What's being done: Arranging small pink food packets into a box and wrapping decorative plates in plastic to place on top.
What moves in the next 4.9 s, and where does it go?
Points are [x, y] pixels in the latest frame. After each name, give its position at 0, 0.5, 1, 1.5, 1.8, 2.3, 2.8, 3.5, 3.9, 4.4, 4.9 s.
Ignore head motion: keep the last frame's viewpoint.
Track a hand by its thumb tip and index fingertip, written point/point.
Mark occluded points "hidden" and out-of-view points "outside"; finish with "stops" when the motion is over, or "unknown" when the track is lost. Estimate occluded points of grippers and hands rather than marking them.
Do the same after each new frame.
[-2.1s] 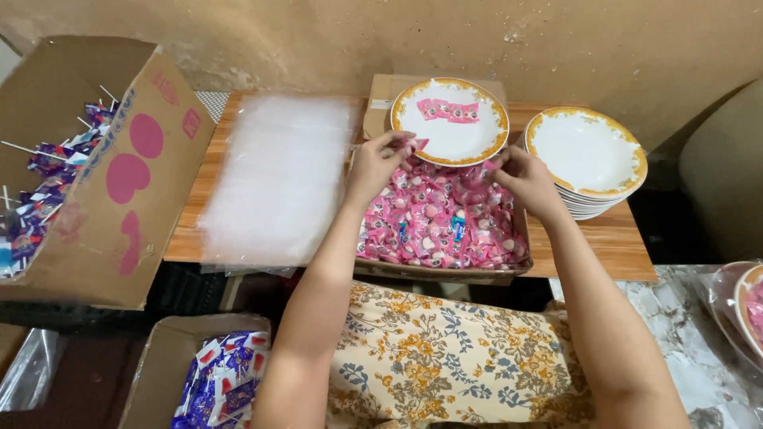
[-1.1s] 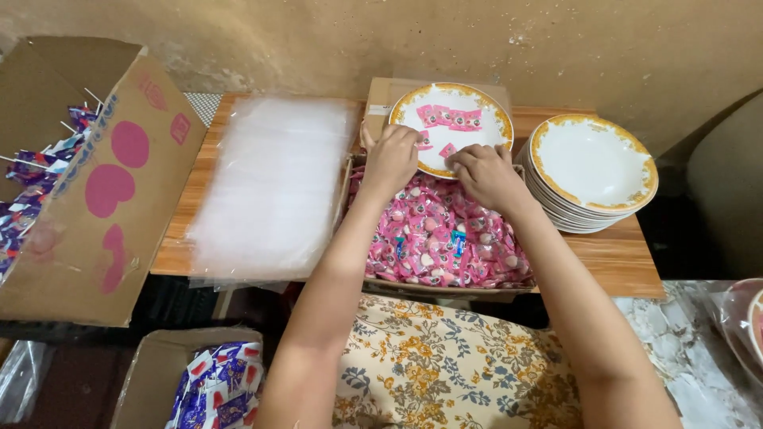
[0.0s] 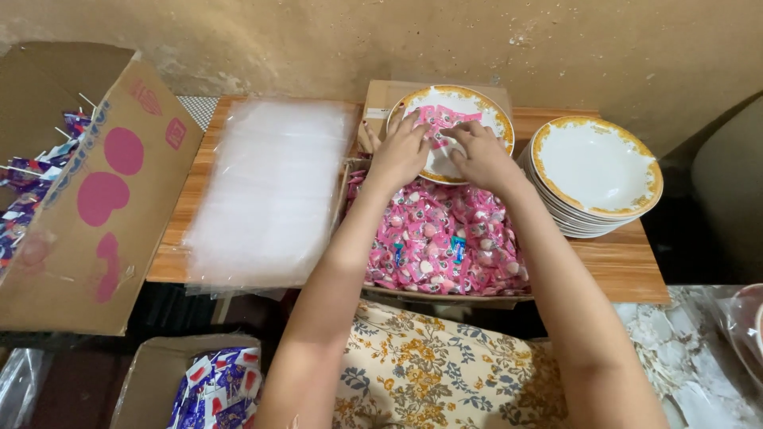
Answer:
small pink candy packet: hidden hidden hidden [398, 191] [410, 164] [422, 165] [411, 144] stops
small pink candy packet: hidden hidden hidden [481, 209] [470, 193] [462, 172] [462, 145] [451, 135] [449, 141] stops
left hand: [423, 143]/[429, 131] [403, 206]/[402, 211] [386, 224]/[386, 215] [394, 208]/[399, 197] [404, 180]/[411, 168] [420, 176]/[420, 172] [409, 159]/[415, 154] [401, 144]/[410, 141] [374, 190]/[383, 191] [375, 225]/[374, 210] [389, 209]/[393, 199]
right hand: [454, 153]/[445, 135] [489, 215]/[488, 206] [493, 240]/[486, 223] [485, 221]/[484, 212] [485, 206]/[489, 192] [473, 180]/[469, 170] [473, 162]/[462, 158] [470, 156]/[453, 145] [488, 174]/[484, 161] [482, 247]/[480, 231] [481, 240]/[473, 226]

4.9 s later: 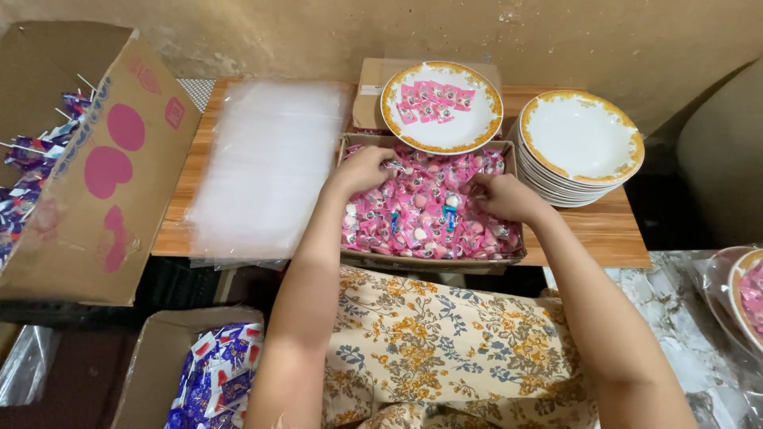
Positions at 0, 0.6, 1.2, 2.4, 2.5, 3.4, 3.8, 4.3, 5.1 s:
small pink candy packet: [391, 164] [411, 128] [416, 127] [465, 131] [471, 127] [462, 112] stops
small pink candy packet: [472, 188] [473, 166] [483, 144] [477, 120] [484, 111] [478, 109] stops
left hand: [390, 174]/[393, 166] [403, 143]/[406, 125] [416, 124]/[416, 109] [467, 140]/[465, 141] [471, 135]/[471, 134] [460, 124]/[460, 113] [412, 127]/[413, 132] [382, 219]/[380, 206] [407, 190]/[406, 181]
right hand: [479, 205]/[471, 192] [476, 178]/[480, 160] [483, 159]/[488, 134] [485, 122]/[485, 120] [490, 119]/[491, 113] [490, 116]/[487, 97] [499, 124]/[499, 122] [493, 240]/[488, 215] [483, 196]/[483, 186]

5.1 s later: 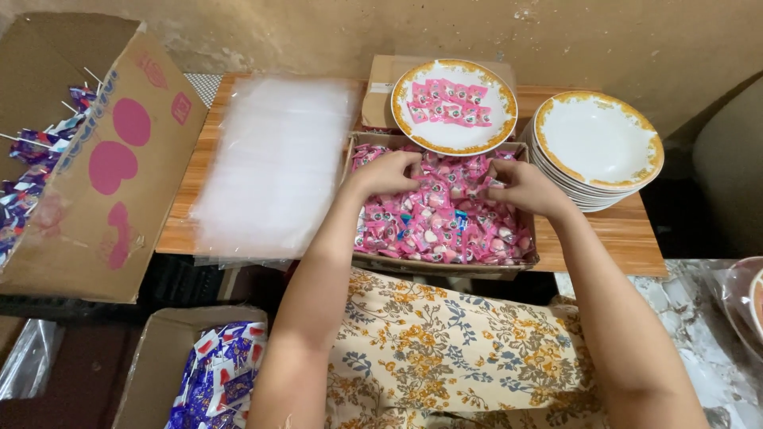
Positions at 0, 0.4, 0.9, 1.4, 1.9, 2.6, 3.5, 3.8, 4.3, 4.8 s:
small pink candy packet: [417, 170] [429, 151] [442, 135] [472, 131] [481, 127] [475, 128] stops
small pink candy packet: [490, 182] [483, 170] [499, 141] [503, 109] [489, 90] [488, 98] stops
small pink candy packet: hidden hidden hidden hidden hidden hidden hidden [429, 170] [428, 156] [424, 137]
small pink candy packet: hidden hidden hidden hidden hidden hidden hidden [479, 178] [480, 164] [475, 145]
left hand: [413, 193]/[412, 183] [418, 162]/[424, 151] [436, 138]/[444, 134] [466, 137]/[466, 135] [471, 138]/[474, 131] [448, 134]/[466, 117] [413, 205]/[410, 199] [421, 179]/[425, 169] [423, 148]/[430, 148] [413, 134]/[422, 138]
right hand: [490, 200]/[490, 190] [484, 188]/[485, 168] [509, 141]/[505, 134] [503, 111]/[507, 108] [498, 98]/[491, 90] [516, 125]/[514, 117] [478, 219]/[476, 213] [489, 186]/[479, 178] [496, 167]/[490, 159] [489, 156]/[484, 149]

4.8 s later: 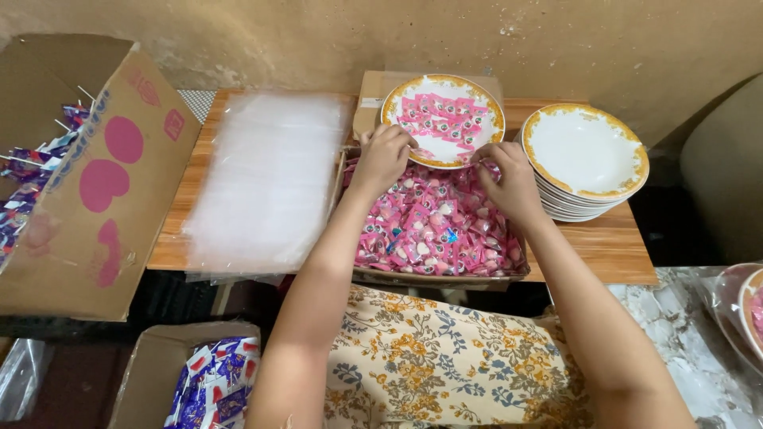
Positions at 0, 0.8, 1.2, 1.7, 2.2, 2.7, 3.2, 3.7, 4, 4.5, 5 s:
small pink candy packet: [416, 150] [427, 141] stops
small pink candy packet: [466, 157] [443, 143] stops
small pink candy packet: hidden hidden hidden hidden hidden [395, 190] [404, 150] [406, 156] [406, 154] [406, 145] [409, 146]
small pink candy packet: hidden hidden hidden hidden hidden [467, 198] [474, 170] [482, 158] [483, 158] [487, 152] [455, 156]
left hand: [405, 147]/[415, 151] [425, 153]/[424, 146] [423, 148]/[426, 139] [387, 165]/[388, 165] [384, 223]/[387, 214] [391, 206]/[390, 189] [402, 165]/[406, 136] [401, 160]/[412, 155] [412, 162]/[409, 153] [393, 147]/[408, 137] [395, 134]/[408, 145]
right hand: [480, 168]/[476, 161] [447, 158]/[445, 151] [444, 151]/[441, 144] [470, 161]/[474, 169] [467, 247]/[469, 221] [475, 215]/[467, 195] [474, 180]/[474, 161] [484, 165]/[485, 154] [486, 165]/[486, 153] [489, 157]/[495, 147] [456, 158]/[455, 152]

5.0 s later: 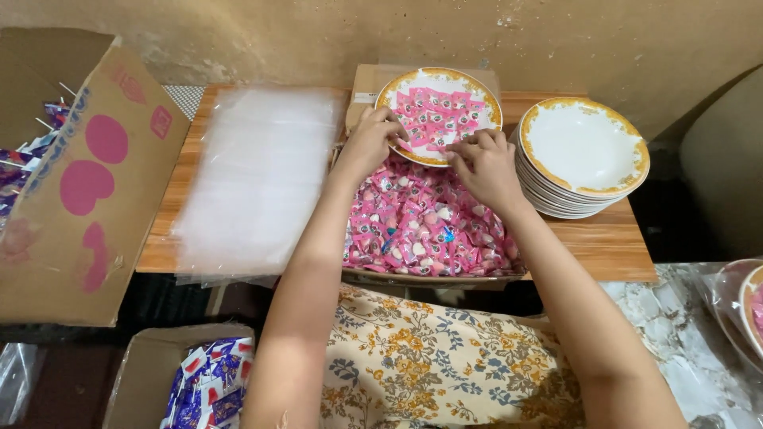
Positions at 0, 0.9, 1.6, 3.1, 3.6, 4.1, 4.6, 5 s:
small pink candy packet: [403, 144] [409, 140] [417, 139] stops
small pink candy packet: [451, 154] [453, 147] [435, 147] [434, 147] [432, 147] [436, 143] stops
left hand: [389, 132]/[403, 143] [402, 138]/[402, 137] [412, 144]/[417, 137] [403, 147]/[433, 138] [406, 145]/[413, 141] [408, 145]/[416, 139] [413, 152]/[420, 145] [407, 146]/[417, 136]
right hand: [451, 156]/[450, 150] [462, 151]/[458, 143] [449, 158]/[439, 140] [448, 155]/[444, 147] [444, 157]/[435, 149] [450, 155]/[441, 129] [453, 158]/[442, 152] [462, 152]/[444, 138]

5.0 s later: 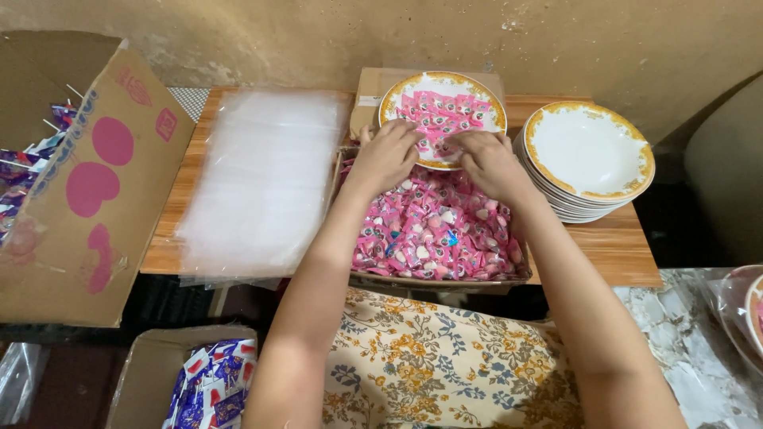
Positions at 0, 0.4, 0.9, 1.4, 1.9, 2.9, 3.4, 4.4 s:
small pink candy packet: hidden hidden hidden [413, 208] [413, 194] [419, 157] [435, 155] [444, 150]
small pink candy packet: hidden hidden hidden [452, 216] [462, 199] [498, 161] [482, 153] [460, 155]
left hand: [412, 150]/[421, 139] [384, 167]/[384, 162] [412, 242]/[406, 220] [410, 221]/[413, 211] [409, 219]/[418, 194] [410, 170]/[411, 141] [427, 160]/[433, 150] [433, 165]/[446, 156]
right hand: [466, 156]/[448, 142] [506, 171]/[503, 158] [444, 260]/[436, 212] [457, 230]/[450, 218] [468, 215]/[464, 193] [498, 176]/[498, 164] [487, 154]/[484, 143] [465, 164]/[457, 158]

